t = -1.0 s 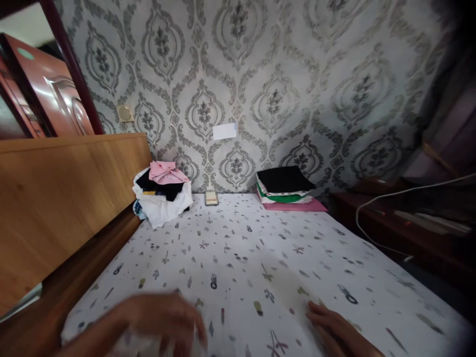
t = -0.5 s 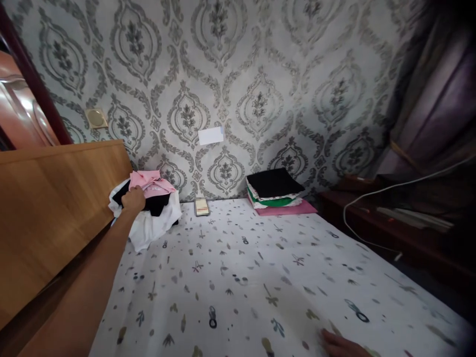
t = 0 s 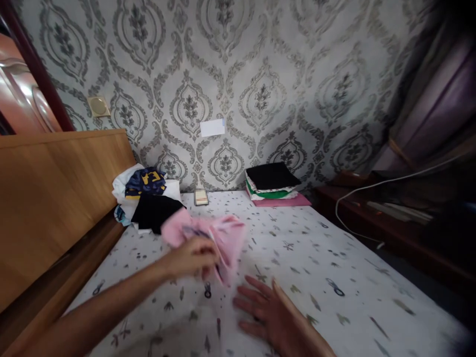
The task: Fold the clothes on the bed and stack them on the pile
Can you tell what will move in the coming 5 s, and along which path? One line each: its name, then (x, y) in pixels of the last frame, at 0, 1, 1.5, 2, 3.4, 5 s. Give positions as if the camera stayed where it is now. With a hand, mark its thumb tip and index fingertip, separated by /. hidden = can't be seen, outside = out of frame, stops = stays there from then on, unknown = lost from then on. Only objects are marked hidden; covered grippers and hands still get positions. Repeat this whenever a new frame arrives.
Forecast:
pink garment with striped trim: (208, 238) (213, 291) (146, 281) (135, 267) (113, 256) (113, 256)
black T-shirt: (155, 213) (167, 213) (194, 221) (256, 336) (234, 235) (232, 242)
left hand: (217, 257)/(214, 263) (161, 191)/(158, 192) (184, 209)/(185, 215) (142, 264)/(151, 255) (173, 270)/(182, 257) unknown
right hand: (270, 282)/(246, 285) (218, 286)/(214, 271) (177, 261)/(179, 260) (266, 286)/(260, 283) (301, 272)/(294, 259) (330, 257)/(324, 253)

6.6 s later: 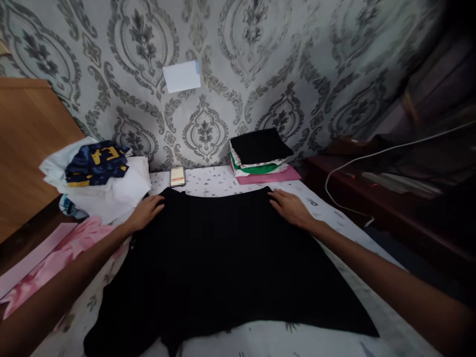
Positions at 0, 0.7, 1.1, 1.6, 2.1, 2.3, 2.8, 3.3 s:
black T-shirt: (219, 263) (222, 259) (224, 270) (216, 273) (216, 272) (212, 275) (218, 290) (218, 290)
left hand: (163, 204)/(164, 199) (154, 201)/(152, 200) (148, 244)/(156, 242) (140, 214)/(143, 213) (134, 219)/(135, 219) (153, 210)/(154, 202) (187, 237)/(192, 217) (173, 227)/(180, 224)
right hand: (272, 199)/(268, 193) (275, 199)/(272, 197) (280, 218)/(273, 218) (277, 213)/(273, 214) (278, 204)/(278, 203) (272, 204)/(272, 193) (270, 221)/(266, 205) (273, 219)/(267, 206)

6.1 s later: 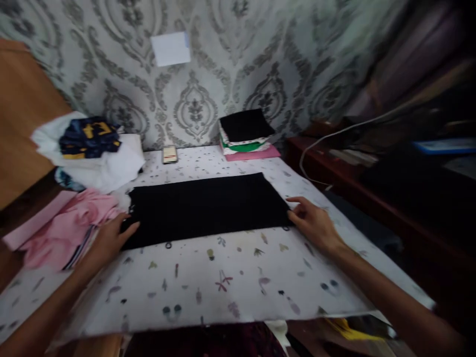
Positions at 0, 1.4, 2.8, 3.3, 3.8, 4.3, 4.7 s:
black T-shirt: (205, 208) (201, 209) (205, 208) (199, 207) (189, 208) (175, 210) (172, 209)
right hand: (286, 211)/(283, 202) (258, 218)/(253, 205) (284, 211)/(290, 211) (289, 210)/(296, 214) (223, 210)/(224, 211) (184, 226)/(180, 230) (172, 230)/(167, 234)

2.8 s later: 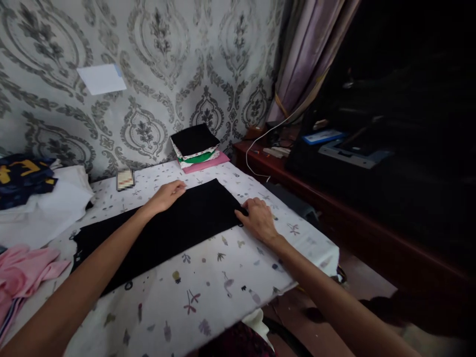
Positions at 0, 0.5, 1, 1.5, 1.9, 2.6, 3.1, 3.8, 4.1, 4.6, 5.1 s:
black T-shirt: (165, 228) (158, 229) (146, 233) (133, 239) (131, 239) (134, 237) (132, 240) (142, 237) (136, 239) stops
left hand: (184, 190)/(186, 189) (213, 185)/(216, 181) (160, 190)/(166, 185) (136, 202)/(139, 201) (129, 211)/(132, 208) (133, 207)/(136, 206) (170, 192)/(164, 198) (177, 192)/(175, 196) (178, 191)/(176, 195) (153, 210)/(150, 199) (92, 221)/(93, 221)
right hand: (238, 210)/(243, 208) (240, 209)/(245, 210) (179, 226)/(180, 227) (144, 255)/(141, 260) (132, 263)/(127, 269) (138, 266)/(135, 267) (187, 242)/(177, 234) (197, 238)/(188, 242) (196, 240)/(188, 243) (152, 273)/(144, 257) (137, 268)/(135, 261)

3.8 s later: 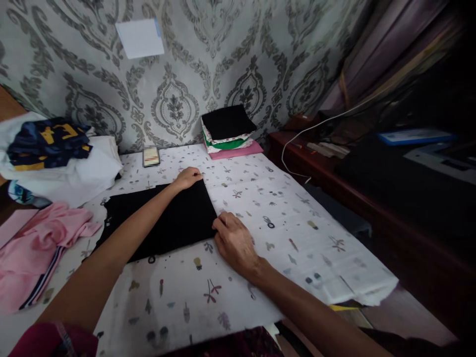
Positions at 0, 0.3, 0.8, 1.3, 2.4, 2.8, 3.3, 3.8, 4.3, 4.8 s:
black T-shirt: (167, 218) (161, 219) (163, 219) (159, 217) (162, 215) (175, 214) (179, 213) (187, 217) stops
left hand: (203, 177)/(200, 181) (204, 176)/(201, 180) (178, 192)/(174, 180) (121, 192)/(121, 193) (120, 181)/(120, 176) (180, 171)/(174, 171) (183, 176)/(181, 176) (183, 206)/(182, 191) (158, 178)/(160, 176) (168, 191)/(168, 184)
right hand: (223, 230)/(213, 232) (222, 232)/(213, 233) (176, 256)/(169, 238) (162, 248)/(159, 240) (106, 245)/(99, 233) (191, 230)/(194, 207) (197, 231)/(195, 210) (181, 183)/(177, 175) (178, 178)/(175, 171) (184, 180)/(181, 173)

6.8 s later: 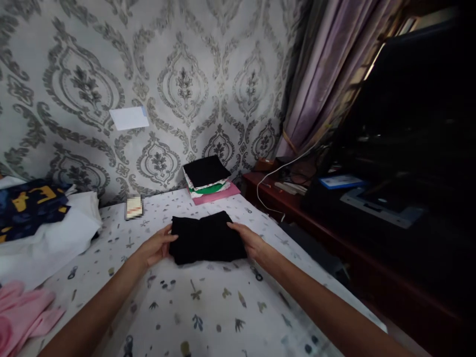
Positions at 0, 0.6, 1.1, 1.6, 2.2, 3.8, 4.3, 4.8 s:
pink garment with striped trim: (22, 317) (22, 317) (22, 317) (22, 317) (22, 317) (22, 317) (62, 324) (106, 332)
black T-shirt: (206, 238) (215, 182) (210, 165) (210, 168) (205, 169) stops
navy and yellow garment: (31, 206) (31, 206) (31, 206) (31, 206) (31, 206) (191, 243) (117, 237) hidden
left hand: (181, 236)/(182, 222) (202, 179)/(199, 179) (194, 160)/(192, 157) (194, 164)/(190, 161) (203, 175)/(201, 164) (142, 299)/(154, 283) unknown
right hand: (224, 226)/(224, 225) (226, 175)/(224, 166) (225, 159)/(223, 151) (224, 164)/(224, 157) (212, 165)/(213, 159) (164, 262)/(167, 247) (63, 260)/(62, 238) unknown

